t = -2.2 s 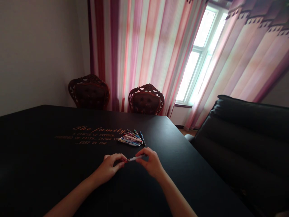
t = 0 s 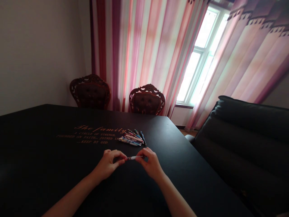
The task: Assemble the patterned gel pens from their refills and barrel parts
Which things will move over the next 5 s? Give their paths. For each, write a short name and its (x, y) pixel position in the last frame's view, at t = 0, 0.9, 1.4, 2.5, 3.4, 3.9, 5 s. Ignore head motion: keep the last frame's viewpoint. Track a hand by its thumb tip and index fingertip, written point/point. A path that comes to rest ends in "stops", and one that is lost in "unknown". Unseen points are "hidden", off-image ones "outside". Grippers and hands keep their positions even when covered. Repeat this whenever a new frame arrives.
white and orange patterned gel pen: (132, 158) (132, 158) (131, 158) (131, 151) (208, 187) (204, 184) hidden
blue patterned pen barrel: (142, 136) (142, 136) (142, 136) (142, 136) (142, 136) (142, 136) (128, 149)
black pen grip section: (145, 143) (145, 143) (145, 143) (145, 143) (145, 143) (145, 143) (141, 151)
left hand: (126, 161)/(128, 160) (125, 162)/(126, 160) (124, 161)/(126, 160) (119, 146)/(123, 148) (118, 147)/(121, 149) (119, 147)/(123, 151) (123, 154)/(121, 141)
right hand: (136, 158)/(137, 158) (136, 157)/(136, 159) (136, 156)/(137, 161) (140, 152)/(140, 154) (212, 194)/(209, 196) (201, 187)/(204, 186) (144, 146)/(145, 157)

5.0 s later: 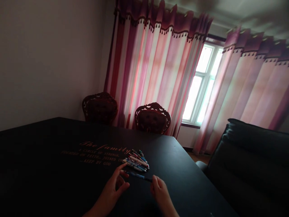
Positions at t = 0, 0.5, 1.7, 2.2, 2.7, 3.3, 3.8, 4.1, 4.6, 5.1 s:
blue patterned pen barrel: (134, 175) (133, 184) (134, 186) (135, 187) (127, 183) (129, 189) (126, 185) (130, 183) (129, 183) (138, 187)
black pen grip section: (149, 180) (145, 185) (145, 188) (146, 188) (157, 179) (153, 186) (150, 184) (145, 188) (150, 188) (142, 193)
translucent grey pen refill: hidden hidden hidden hidden (149, 182) (145, 192) (143, 190) (137, 192) (136, 190) (143, 185)
left hand: (129, 182)/(127, 164) (131, 177)/(127, 189) (131, 188)/(131, 187) (132, 187)/(131, 187) (128, 184)/(128, 184) (123, 184)/(132, 186) (124, 189)/(127, 183) (129, 195)/(130, 195) (125, 194)/(126, 193) (137, 203)/(137, 194)
right hand: (152, 173)/(153, 187) (148, 179)/(149, 194) (148, 183)/(149, 188) (147, 185)/(147, 187) (159, 175)/(159, 177) (153, 181)/(153, 184) (152, 183)/(150, 181) (148, 188)/(145, 185) (151, 192)/(148, 188) (142, 198)/(139, 192)

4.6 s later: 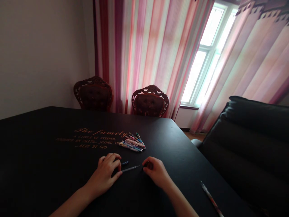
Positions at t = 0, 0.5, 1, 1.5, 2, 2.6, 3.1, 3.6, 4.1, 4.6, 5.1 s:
blue patterned pen barrel: (124, 163) (132, 166) (123, 164) (123, 164) (124, 163) (124, 163) (126, 162) (126, 162) (123, 160) stops
black pen grip section: (145, 166) (135, 171) (126, 172) (125, 168) (128, 169) (127, 166) (130, 170) (131, 172) (147, 156) (147, 158) (142, 164)
translucent grey pen refill: (130, 169) (136, 165) (129, 165) (130, 164) (130, 164) (132, 163) (131, 164) (132, 163) (129, 166) (130, 163) (131, 166)
left hand: (120, 172)/(120, 172) (130, 180)/(130, 173) (122, 172)/(123, 167) (119, 169)/(123, 167) (122, 172)/(125, 167) (124, 168)/(125, 166) (126, 172)/(127, 171) (128, 175)/(127, 170) (119, 169)/(121, 169) (120, 165)/(120, 166) (122, 166)/(122, 167)
right hand: (145, 170)/(143, 167) (134, 176)/(133, 171) (146, 162)/(144, 159) (147, 172)/(145, 170) (146, 174)/(145, 168) (143, 169)/(142, 168) (141, 169)/(140, 167) (136, 172)/(136, 170) (150, 158)/(150, 158) (151, 160)/(150, 158) (145, 165)/(144, 163)

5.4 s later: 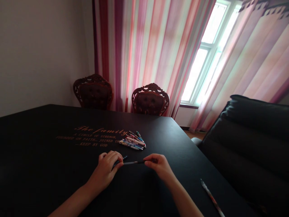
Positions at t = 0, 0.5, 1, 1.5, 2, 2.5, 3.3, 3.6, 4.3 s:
blue patterned pen barrel: (124, 158) (124, 158) (124, 158) (121, 161) (123, 159) (128, 165) stops
black pen grip section: (142, 162) (142, 161) (139, 163) (148, 156) (148, 157) (142, 162) (142, 164) (141, 164) (141, 162)
translucent grey pen refill: (131, 163) (131, 162) (129, 164) (138, 154) (137, 157) hidden hidden hidden hidden
right hand: (144, 163)/(143, 161) (144, 164)/(144, 160) (142, 164)/(142, 164) (150, 155)/(150, 156) (151, 157)/(150, 156) (144, 163)/(144, 160) (146, 155)/(147, 170) (145, 156)/(147, 171) (144, 158)/(146, 168)

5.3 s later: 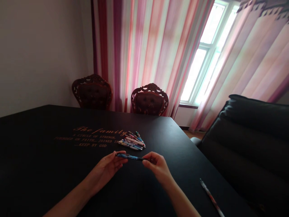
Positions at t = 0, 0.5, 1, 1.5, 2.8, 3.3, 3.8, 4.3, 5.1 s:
blue patterned pen barrel: (127, 157) (128, 157) (178, 150) (213, 190) (207, 186) stops
black pen grip section: (142, 159) (144, 162) (198, 164) outside (217, 203) stops
white pen barrel with red end: hidden hidden hidden hidden hidden (136, 140) (125, 164) (124, 163) (126, 165)
white pen grip section with red ring: hidden hidden hidden hidden hidden (144, 145) (139, 163) (136, 161) (138, 165)
left hand: (118, 152)/(125, 153) (117, 150)/(125, 152) (122, 156)/(126, 160) (124, 158)/(127, 160) (124, 159)/(127, 165) (121, 156)/(123, 152) (126, 165)/(126, 162) (123, 161)/(122, 169) (125, 163)/(123, 170)
right hand: (143, 162)/(143, 160) (141, 163)/(142, 160) (199, 163)/(198, 165) (236, 215)/(234, 216) (143, 144)/(142, 144) (147, 145)/(145, 148) (146, 156)/(146, 168) (145, 159)/(142, 165) (144, 159)/(143, 169)

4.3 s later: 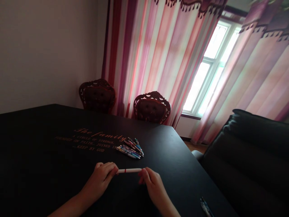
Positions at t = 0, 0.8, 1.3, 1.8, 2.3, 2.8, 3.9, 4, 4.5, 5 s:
white pen grip section with red ring: (133, 171) (134, 175) (135, 175) (146, 170) (145, 171) (143, 172) (145, 171) (154, 171) (144, 175) (148, 174)
dark ink pen refill: hidden hidden hidden (134, 176) (133, 177) (132, 179) (130, 178) (130, 178) (128, 182) (124, 186)
small white pen plunger: hidden hidden hidden hidden (124, 173) (121, 181) stops
left hand: (119, 169)/(117, 178) (121, 171)/(119, 179) (121, 170)/(118, 178) (116, 169)/(119, 167) (116, 172)/(119, 170) (114, 169)/(115, 169) (118, 181)/(128, 177) (117, 180)/(127, 177) (116, 183)/(127, 176) (118, 183)/(125, 169)
right hand: (142, 169)/(139, 176) (141, 169)/(139, 181) (138, 175)/(139, 176) (152, 163)/(152, 166) (151, 165)/(150, 166) (149, 166)/(148, 167) (151, 164)/(151, 168) (157, 160)/(156, 165) (144, 177)/(142, 178) (141, 171)/(140, 170)

